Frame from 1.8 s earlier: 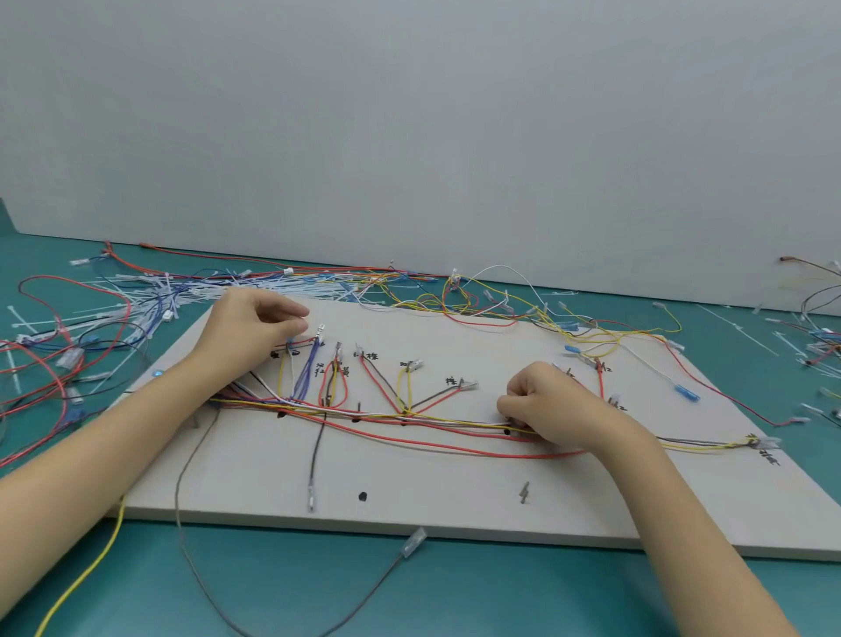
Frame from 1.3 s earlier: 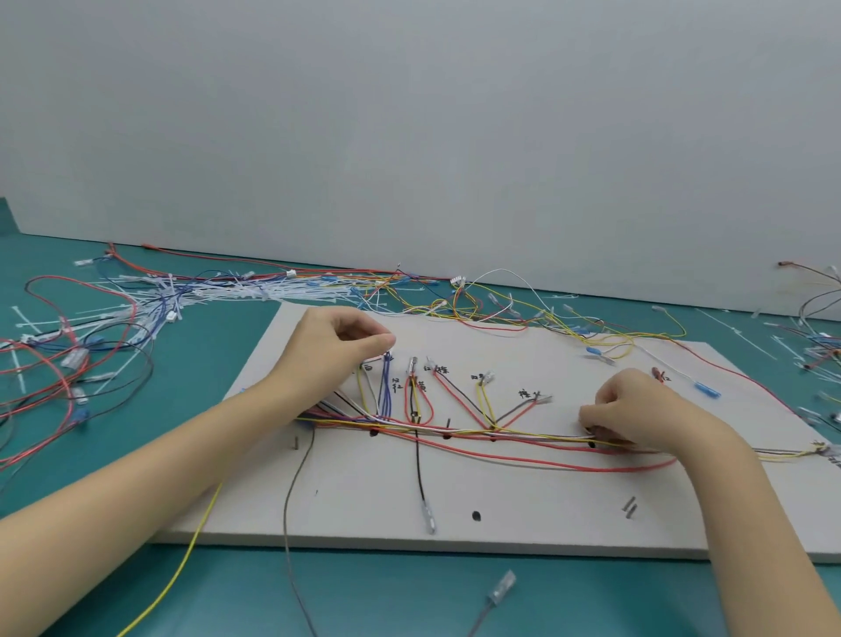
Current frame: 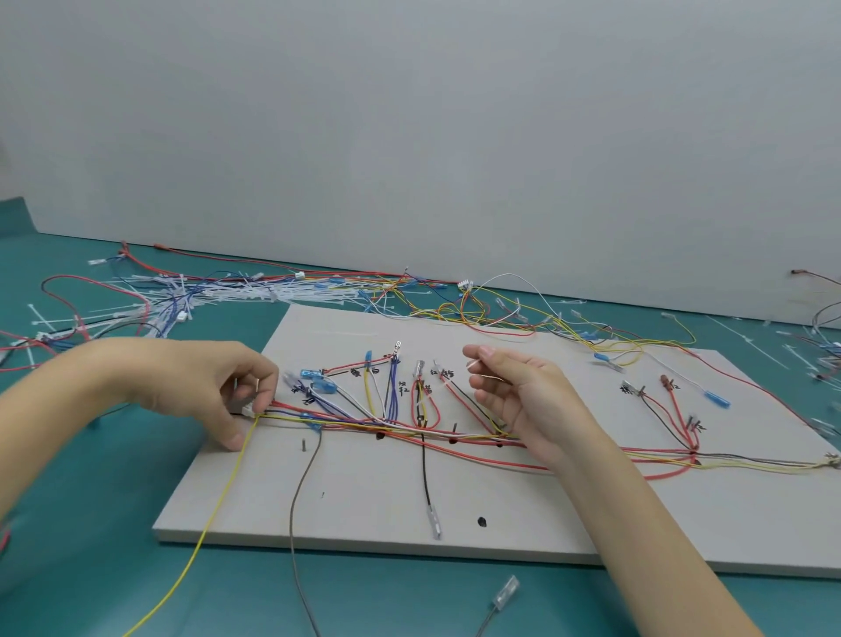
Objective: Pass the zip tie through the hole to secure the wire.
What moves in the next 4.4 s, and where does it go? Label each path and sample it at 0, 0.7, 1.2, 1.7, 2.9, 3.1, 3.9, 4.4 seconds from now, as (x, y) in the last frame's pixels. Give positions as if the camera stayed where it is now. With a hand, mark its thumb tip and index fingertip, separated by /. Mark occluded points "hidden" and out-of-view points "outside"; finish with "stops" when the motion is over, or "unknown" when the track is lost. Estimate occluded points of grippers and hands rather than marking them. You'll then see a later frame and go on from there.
long yellow wire: (187, 565) (493, 432) (505, 418) (521, 449) (476, 441) (478, 442) (448, 445) (454, 455)
white zip tie: (480, 363) (471, 396) (505, 406) (459, 342) (407, 328) (410, 345) (371, 395) (373, 409)
left hand: (241, 455)/(256, 418) (417, 391)/(373, 382) (384, 432)/(391, 425) (378, 431)/(377, 422) (374, 428)/(369, 417) (372, 428)/(369, 420) (351, 416)/(358, 420) (379, 484)/(382, 444)
right hand: (478, 351)/(462, 352) (477, 356)/(459, 361) (493, 395)/(483, 414) (465, 333)/(446, 326) (413, 336)/(405, 319) (422, 321)/(416, 300) (378, 380)/(369, 374) (377, 386)/(370, 392)

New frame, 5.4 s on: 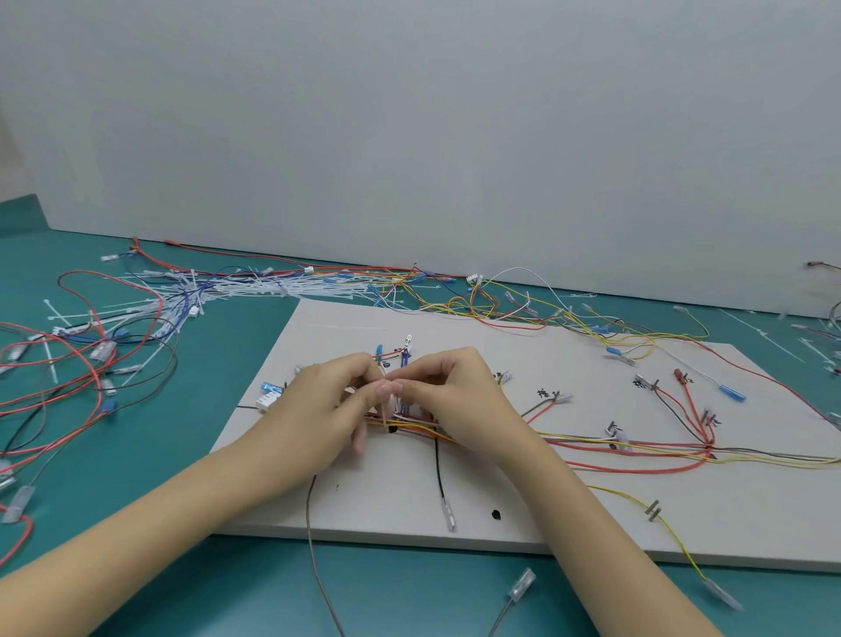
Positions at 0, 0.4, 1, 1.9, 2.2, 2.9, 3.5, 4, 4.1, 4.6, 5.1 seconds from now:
long yellow wire: (460, 443) (460, 443) (460, 443) (460, 443) (460, 443) (460, 443) (460, 443) (460, 443) (460, 443) (512, 450) (502, 471)
white zip tie: (392, 391) (396, 394) (393, 396) (391, 394) (390, 395) (394, 383) (394, 396) (376, 401) (376, 400) (383, 416) (383, 416)
left hand: (390, 381)/(383, 404) (401, 411)/(410, 392) (390, 396)/(361, 385) (387, 398)/(350, 384) (385, 407)/(349, 380) (395, 399)/(397, 390) (391, 412)/(393, 417) (384, 420)/(389, 420) (384, 418)/(387, 419) (407, 433)/(418, 412) (394, 440)/(399, 444)
right hand: (393, 383)/(387, 379) (400, 380)/(394, 377) (390, 383)/(387, 382) (391, 392)/(382, 376) (392, 399)/(384, 381) (394, 387)/(383, 367) (393, 369)/(392, 342) (376, 392)/(383, 392) (374, 394)/(382, 395) (425, 434)/(440, 418) (449, 463)/(462, 459)

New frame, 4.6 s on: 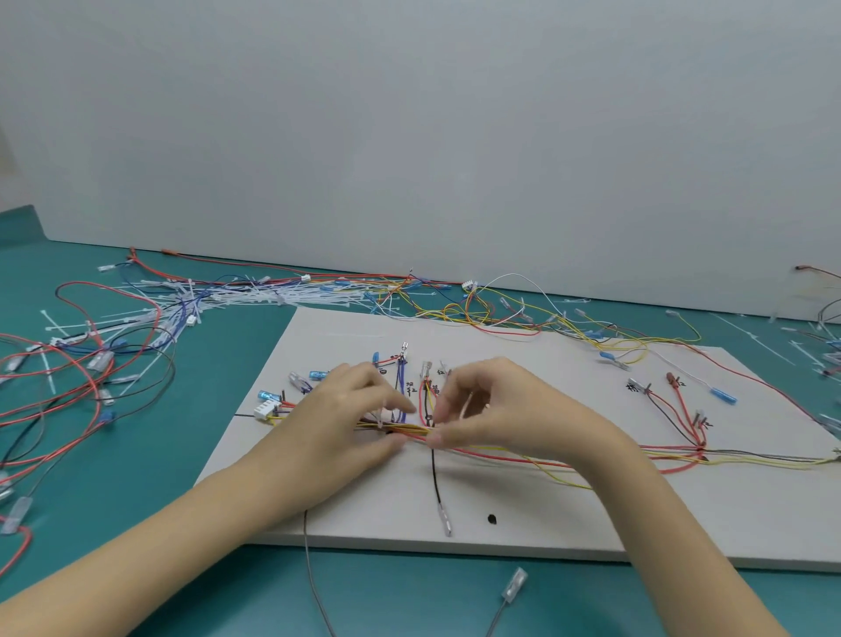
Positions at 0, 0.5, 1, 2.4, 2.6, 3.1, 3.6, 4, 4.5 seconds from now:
long yellow wire: (506, 454) (496, 476) (476, 437) (506, 471) stops
white zip tie: hidden hidden hidden (357, 344) (350, 331) (431, 360) (418, 393) (420, 410) (424, 413)
left hand: (404, 439)/(414, 418) (391, 446)/(396, 451) (373, 351)/(379, 375) (335, 337)/(326, 345) (326, 326)/(327, 338) (422, 352)/(418, 369) (423, 392)/(422, 398) (419, 407)/(424, 403) (412, 394)/(412, 397)
right hand: (421, 441)/(436, 424) (446, 468)/(458, 465) (465, 454)/(477, 456) (440, 404)/(445, 442) (472, 369)/(460, 386) (478, 351)/(464, 359) (506, 366)/(500, 378) (524, 375)/(517, 388) (479, 388)/(479, 412)

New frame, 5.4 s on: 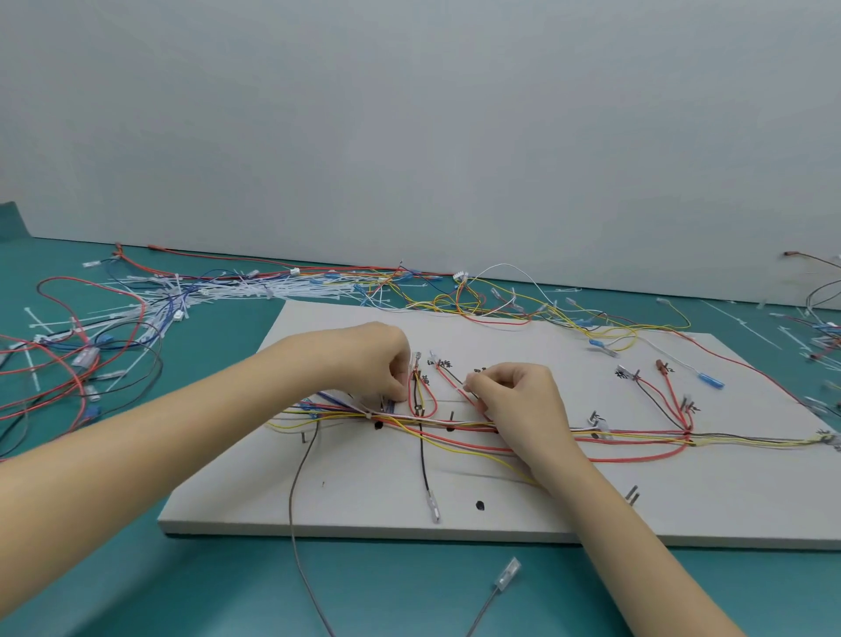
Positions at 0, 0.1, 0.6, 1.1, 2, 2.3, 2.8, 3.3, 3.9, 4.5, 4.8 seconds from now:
white zip tie: (410, 401) (410, 400) (417, 403) (419, 403) (422, 393) (427, 385) (428, 386) (428, 386) (425, 388) (432, 382) (439, 377)
left hand: (406, 392)/(397, 392) (406, 395)/(396, 395) (394, 390)/(390, 388) (390, 394)/(385, 397) (401, 399)/(416, 397) (418, 379)/(434, 380) (425, 390)/(428, 385) (424, 390)/(430, 383) (421, 398)/(418, 374) (430, 386)/(432, 385) (420, 390)/(420, 394)
right hand: (472, 376)/(470, 399) (473, 377)/(470, 399) (475, 376)/(471, 397) (466, 377)/(467, 399) (433, 373)/(429, 388) (436, 370)/(423, 383) (432, 370)/(425, 386) (423, 371)/(417, 379) (422, 381)/(424, 392) (438, 364)/(439, 381) (459, 346)/(458, 365)

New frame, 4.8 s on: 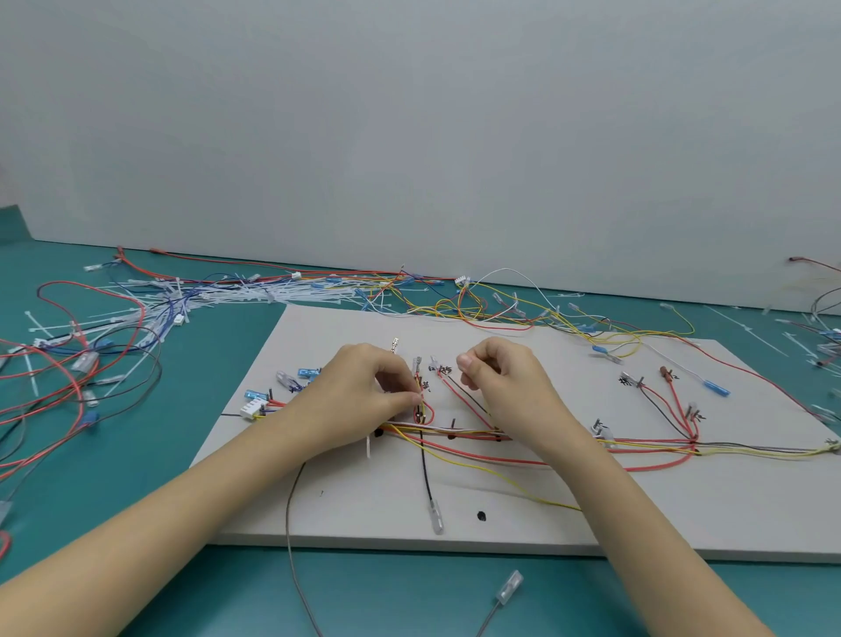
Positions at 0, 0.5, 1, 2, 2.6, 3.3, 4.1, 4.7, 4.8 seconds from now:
white zip tie: (440, 384) (427, 389) (430, 390) (434, 383) (420, 416) stops
white zip tie: hidden hidden hidden hidden hidden (250, 319) (367, 362) (378, 315) (389, 312)
left hand: (420, 396)/(421, 401) (427, 396)/(425, 406) (429, 393)/(420, 408) (431, 401)/(421, 392) (242, 307)/(255, 285) (230, 312)/(237, 310) (360, 336)/(368, 340) (368, 316)/(372, 318) (382, 311)/(384, 313)
right hand: (460, 352)/(460, 371) (433, 366)/(431, 389) (431, 368)/(434, 391) (453, 346)/(445, 371) (484, 362)/(468, 372) (483, 367)/(467, 376) (483, 366)/(466, 377) (485, 364)/(468, 375) (486, 354)/(473, 361)

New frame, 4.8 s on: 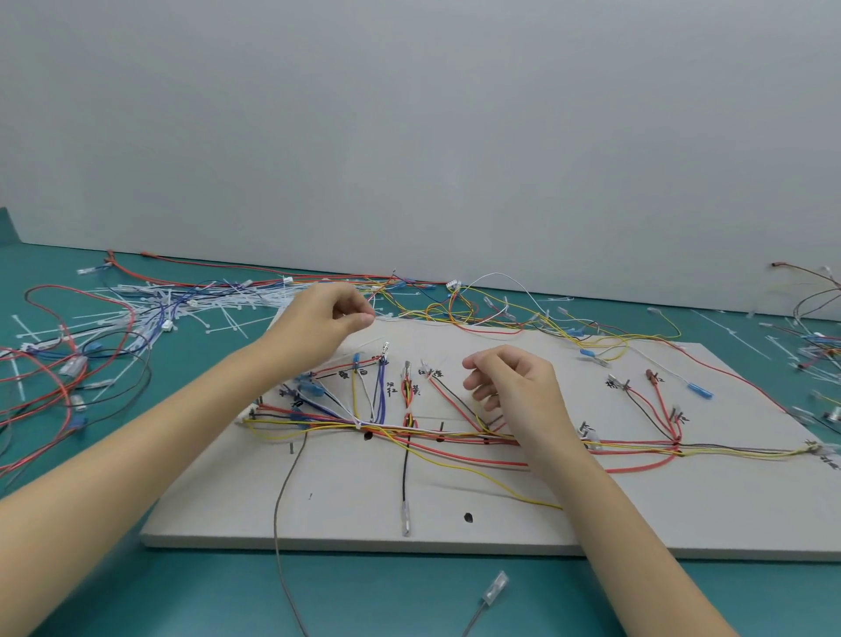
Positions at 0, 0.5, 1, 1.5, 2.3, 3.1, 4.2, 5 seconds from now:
long yellow wire: (477, 473) (477, 473) (477, 473) (477, 473) (488, 473) (468, 410) (453, 396) (461, 390)
brown wire with clear connector: (290, 604) (290, 604) (290, 604) (294, 606) (441, 479) (436, 402) (425, 387) (429, 384)
white zip tie: (380, 317) (449, 351) (486, 363) (470, 379) (405, 422) (531, 398) (553, 402) (548, 388)
left hand: (372, 315)/(374, 317) (446, 349)/(448, 352) (400, 386)/(393, 390) (259, 506)/(318, 505) (421, 442)/(415, 447) (397, 389)/(384, 400) (335, 373)/(346, 371) (387, 357)/(368, 315)
right hand: (474, 358)/(462, 365) (461, 340)/(450, 343) (497, 347)/(487, 349) (463, 372)/(458, 379) (414, 407)/(432, 450) (492, 432)/(493, 455) (516, 442)/(519, 453) (510, 414)/(507, 426)

